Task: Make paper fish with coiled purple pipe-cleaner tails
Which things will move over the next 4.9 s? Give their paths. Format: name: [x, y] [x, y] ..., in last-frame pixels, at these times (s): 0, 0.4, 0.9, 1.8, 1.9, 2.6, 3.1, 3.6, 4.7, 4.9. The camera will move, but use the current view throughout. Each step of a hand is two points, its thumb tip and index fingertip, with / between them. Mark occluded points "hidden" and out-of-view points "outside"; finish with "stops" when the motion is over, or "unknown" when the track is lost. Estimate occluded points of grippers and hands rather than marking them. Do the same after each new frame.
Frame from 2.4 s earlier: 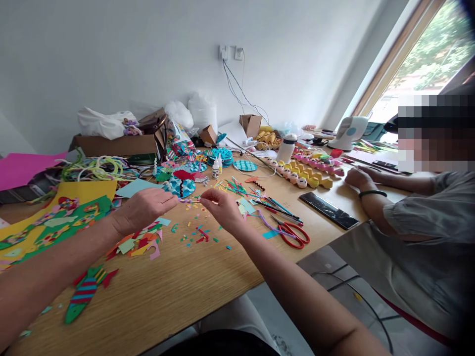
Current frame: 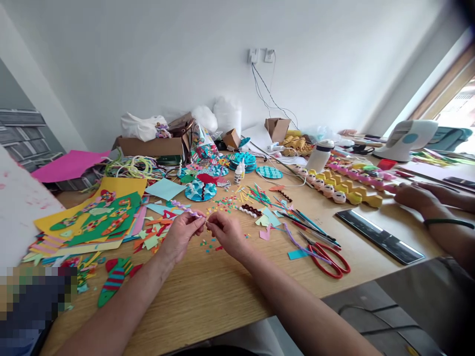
purple pipe cleaner: [191, 212] [186, 211] [164, 200] [197, 215] [196, 213] [198, 209] [194, 214] [190, 213] [238, 204] [250, 202]
thin wooden stick: [209, 221] [208, 222] [215, 217] hidden hidden [260, 241] stops
left hand: [207, 218]/[205, 219] [205, 219]/[202, 219] [187, 207]/[183, 206] [213, 231]/[211, 231] [212, 230]/[207, 231] [198, 214]/[199, 210] [199, 215]/[196, 213] [185, 210]/[182, 206] [197, 216]/[197, 210] [200, 220]/[200, 216]
right hand: [207, 224]/[209, 228] [208, 224]/[209, 228] [233, 225]/[232, 229] [212, 227]/[212, 227] [201, 223]/[203, 222] [203, 223]/[204, 225] [200, 227]/[200, 229] [205, 218]/[208, 219] [245, 210]/[243, 210] [262, 208]/[258, 210]

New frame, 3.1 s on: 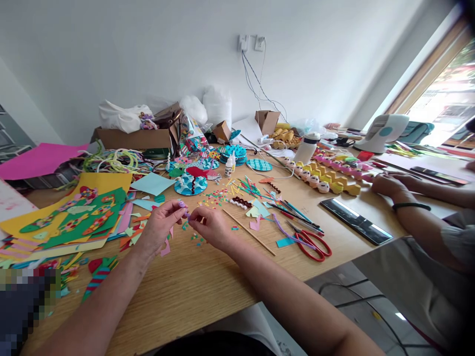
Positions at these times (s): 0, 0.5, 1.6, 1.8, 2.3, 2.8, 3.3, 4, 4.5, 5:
purple pipe cleaner: [183, 209] [179, 208] [229, 196] [241, 195] [244, 198] stops
purple pipe cleaner: [286, 233] [286, 233] [286, 233] [286, 233] [286, 233] [287, 226] [266, 208] [197, 233] [200, 211] [187, 211]
left hand: [188, 209]/[185, 207] [174, 205]/[170, 200] [187, 211]/[187, 205] [190, 214]/[190, 210] [193, 218]/[191, 214] [195, 219]/[189, 223] [199, 222]/[197, 220] [188, 211]/[191, 210] [188, 210]/[184, 217] [181, 204]/[184, 202]
right hand: [190, 222]/[191, 224] [195, 212]/[198, 212] [236, 202]/[233, 203] [252, 200]/[249, 202] [258, 197]/[254, 198] [287, 229]/[288, 231] [265, 222]/[266, 227] [201, 240]/[205, 245] [203, 220]/[208, 224] [189, 211]/[190, 217]

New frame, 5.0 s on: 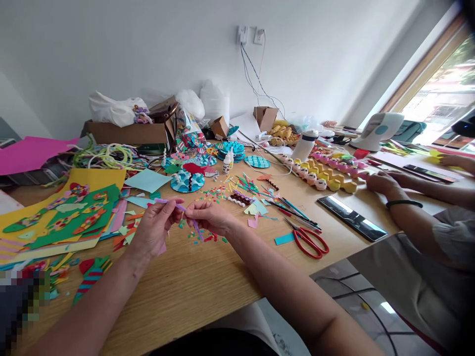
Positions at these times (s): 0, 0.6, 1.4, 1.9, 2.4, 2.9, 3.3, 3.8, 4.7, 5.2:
purple pipe cleaner: [183, 210] [176, 207] [182, 212] [181, 216] [180, 221] [181, 217] [178, 215] [181, 214] [183, 237] [185, 248]
thin wooden stick: [250, 231] [250, 231] [250, 231] [250, 231] [250, 231] [250, 231] [250, 231] [250, 231] [228, 300] [221, 301]
left hand: [176, 202]/[181, 199] [158, 194]/[162, 196] [173, 204]/[168, 202] [173, 205]/[170, 203] [172, 206]/[168, 207] [172, 204]/[167, 206] [161, 201]/[156, 204] [166, 204]/[162, 203] [183, 208]/[181, 205] [188, 218]/[185, 215]
right hand: [186, 210]/[187, 215] [187, 218]/[196, 221] [182, 219]/[189, 221] [182, 224]/[187, 228] [181, 229]/[187, 232] [183, 225]/[188, 228] [181, 220]/[188, 222] [189, 214]/[192, 219] [234, 206]/[234, 208] [223, 303]/[219, 293]

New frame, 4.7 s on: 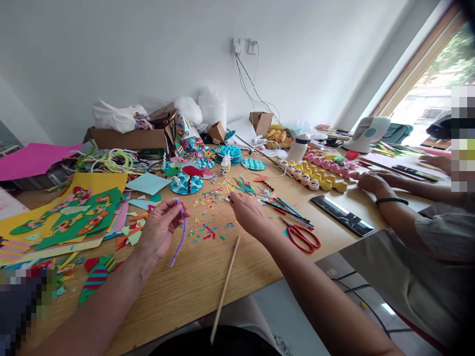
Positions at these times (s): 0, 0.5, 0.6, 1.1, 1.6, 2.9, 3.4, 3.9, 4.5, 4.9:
purple pipe cleaner: [183, 233] [186, 244] [186, 244] [184, 240] [179, 223] [180, 233] [178, 238] [164, 240] [166, 228] [181, 197]
thin wooden stick: [226, 287] [219, 289] [222, 288] [213, 244] [197, 192] [205, 200] [209, 202] stops
left hand: [184, 206]/[181, 203] [188, 216]/[185, 213] [190, 216]/[186, 214] [187, 215]/[183, 211] [185, 198]/[182, 197] [181, 203]/[182, 202] [183, 203]/[183, 202] [188, 206]/[187, 204] stops
right hand: [231, 205]/[231, 207] [222, 294]/[218, 285] [221, 291]/[220, 285] [219, 247]/[217, 249] [192, 198]/[189, 202] [196, 204]/[193, 207] [189, 211]/[185, 207] [188, 212]/[183, 212] [188, 212]/[185, 213] [190, 207]/[190, 212]

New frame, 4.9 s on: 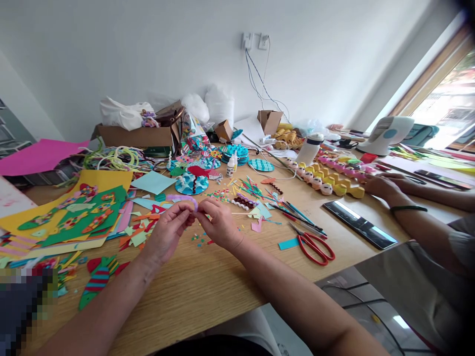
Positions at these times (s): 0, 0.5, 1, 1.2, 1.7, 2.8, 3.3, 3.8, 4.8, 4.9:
purple pipe cleaner: [186, 200] [184, 206] [200, 188] [201, 186] [172, 173] [190, 234] [201, 229] [197, 209] [204, 210] [204, 209]
thin wooden stick: [217, 213] [217, 213] [219, 220] [219, 220] [215, 202] [216, 207] [217, 202] [216, 198] [220, 195] [221, 194]
left hand: [192, 211]/[193, 209] [192, 210]/[192, 206] [195, 212]/[194, 213] [196, 213]/[195, 213] [182, 205]/[177, 202] [183, 204]/[180, 205] [188, 208]/[185, 207] [188, 202]/[195, 203] [206, 211]/[203, 216] [207, 211]/[205, 214]
right hand: [195, 211]/[194, 216] [196, 210]/[195, 216] [194, 212]/[197, 216] [195, 212]/[198, 214] [193, 218]/[193, 222] [181, 212]/[184, 215] [189, 205]/[187, 216] [199, 208]/[200, 218] [205, 206]/[207, 209] [206, 205]/[207, 209]

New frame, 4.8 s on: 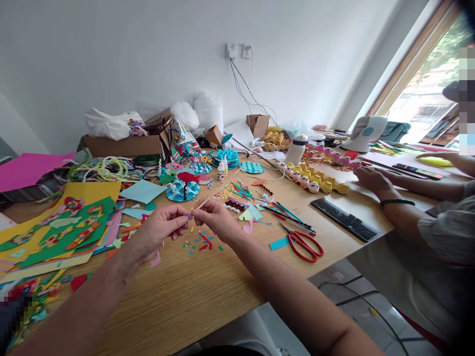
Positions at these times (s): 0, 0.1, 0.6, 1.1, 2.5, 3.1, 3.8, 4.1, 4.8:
purple pipe cleaner: [191, 216] [192, 214] [190, 213] [188, 218] [183, 215] [178, 214] [177, 213] [185, 230] [191, 218]
thin wooden stick: [207, 200] [208, 199] [209, 202] [209, 208] [203, 207] [198, 203] [201, 203] [204, 220] [208, 209]
left hand: [193, 217]/[191, 222] [194, 216]/[193, 220] [193, 212]/[192, 218] [187, 219]/[185, 227] [176, 217]/[179, 221] [179, 214]/[176, 228] [175, 214]/[172, 226] [177, 232]/[178, 240] [177, 220]/[175, 231]
right hand: [192, 211]/[195, 214] [192, 210]/[195, 214] [190, 211]/[193, 216] [196, 221]/[194, 223] [182, 209]/[188, 218] [179, 208]/[184, 217] [183, 217]/[183, 223] [196, 228]/[199, 235] [188, 221]/[192, 223]

